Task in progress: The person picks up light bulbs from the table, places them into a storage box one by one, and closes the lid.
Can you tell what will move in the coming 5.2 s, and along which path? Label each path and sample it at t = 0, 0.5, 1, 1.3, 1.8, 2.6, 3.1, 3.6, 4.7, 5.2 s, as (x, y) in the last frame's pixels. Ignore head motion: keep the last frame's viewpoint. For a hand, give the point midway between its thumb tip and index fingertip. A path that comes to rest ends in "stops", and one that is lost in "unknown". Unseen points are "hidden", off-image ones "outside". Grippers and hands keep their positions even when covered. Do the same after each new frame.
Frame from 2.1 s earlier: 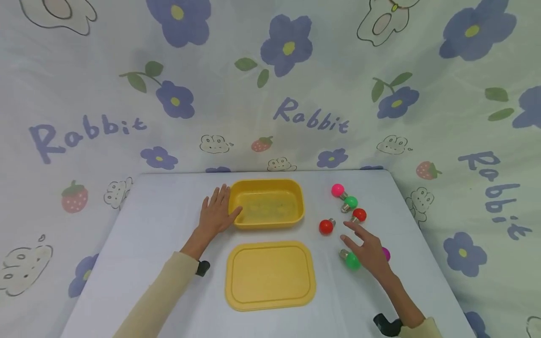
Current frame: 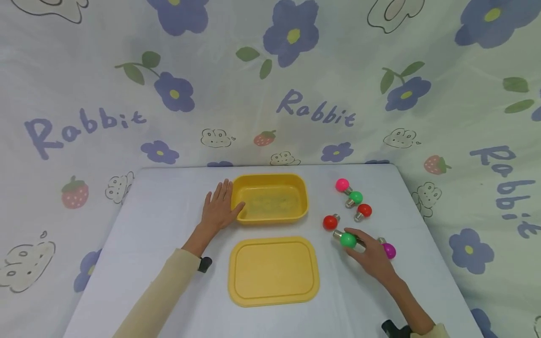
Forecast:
green light bulb: (347, 239) (323, 221) (297, 201) (286, 190) (268, 183) (258, 189) stops
right hand: (337, 242) (313, 222) (287, 203) (276, 192) (258, 184) (247, 190) (249, 191) (251, 189) (304, 206) (322, 218)

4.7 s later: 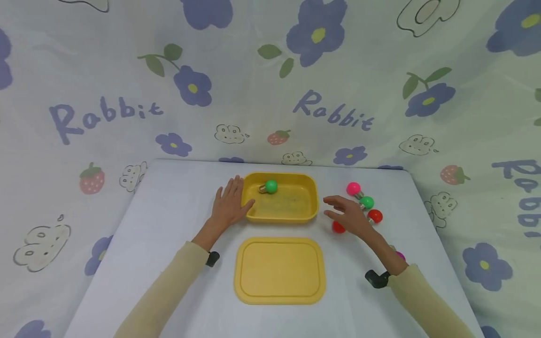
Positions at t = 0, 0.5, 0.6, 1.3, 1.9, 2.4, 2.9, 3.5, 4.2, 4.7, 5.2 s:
red light bulb: (339, 227) (339, 227) (339, 227) (341, 226) (338, 218) (324, 201) (297, 191) (288, 191) stops
right hand: (315, 207) (333, 220) (333, 221) (330, 227) (328, 219) (313, 202) (285, 192) (276, 191) (274, 189) (274, 189) (280, 184)

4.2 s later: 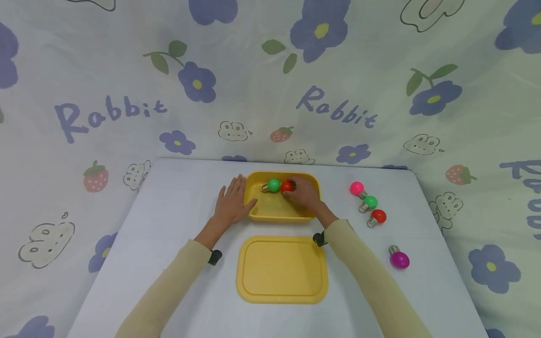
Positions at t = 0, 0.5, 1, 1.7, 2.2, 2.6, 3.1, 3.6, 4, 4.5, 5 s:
purple light bulb: (399, 259) (399, 259) (399, 259) (399, 259) (399, 259) (399, 259) (401, 257) (401, 256) (398, 248) (378, 225) (344, 200)
right hand: (277, 187) (276, 186) (282, 182) (325, 204) (372, 226) (396, 245) (396, 254) (396, 256) (390, 248) (370, 225) (336, 202)

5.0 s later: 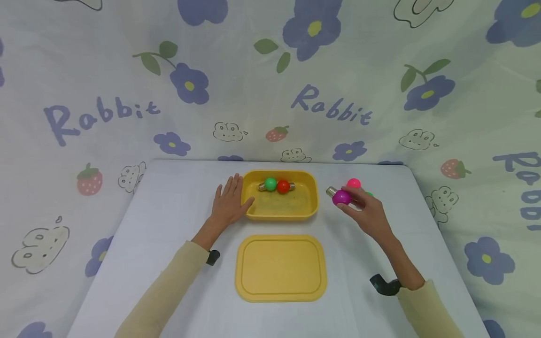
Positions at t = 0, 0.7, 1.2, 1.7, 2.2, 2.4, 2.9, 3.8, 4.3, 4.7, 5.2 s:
purple light bulb: (340, 197) (291, 182) (272, 184) (266, 190) (263, 193) stops
right hand: (332, 199) (280, 183) (260, 186) (255, 192) (250, 195) (250, 195) (251, 194) (295, 195) (344, 208) (370, 211) (370, 213)

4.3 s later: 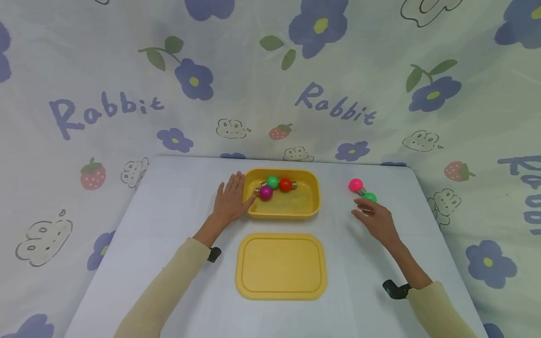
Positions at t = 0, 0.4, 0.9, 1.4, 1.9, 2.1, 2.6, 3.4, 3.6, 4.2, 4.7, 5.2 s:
red light bulb: (376, 214) (376, 214) (377, 213) (375, 217) (366, 210) (357, 208) (330, 196) (296, 191) (293, 190) (285, 192) (282, 193) (280, 193)
right hand: (346, 207) (372, 211) (372, 213) (371, 217) (360, 213) (350, 208) (322, 197) (286, 191) (283, 191) (276, 194) (272, 194) (269, 194)

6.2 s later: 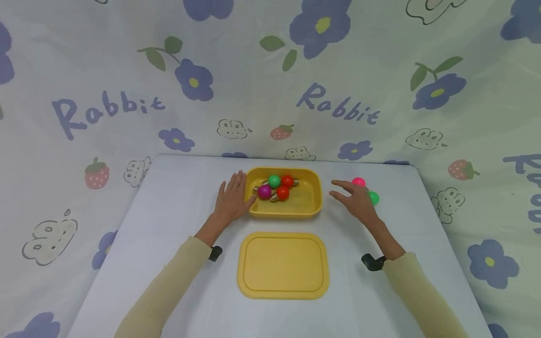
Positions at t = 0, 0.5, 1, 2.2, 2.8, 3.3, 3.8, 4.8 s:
green light bulb: (374, 198) (374, 198) (371, 199) (350, 199) (318, 186) (301, 188) (295, 192) (294, 191)
right hand: (324, 188) (363, 191) (365, 194) (343, 200) (310, 185) (292, 188) (285, 191) (284, 191)

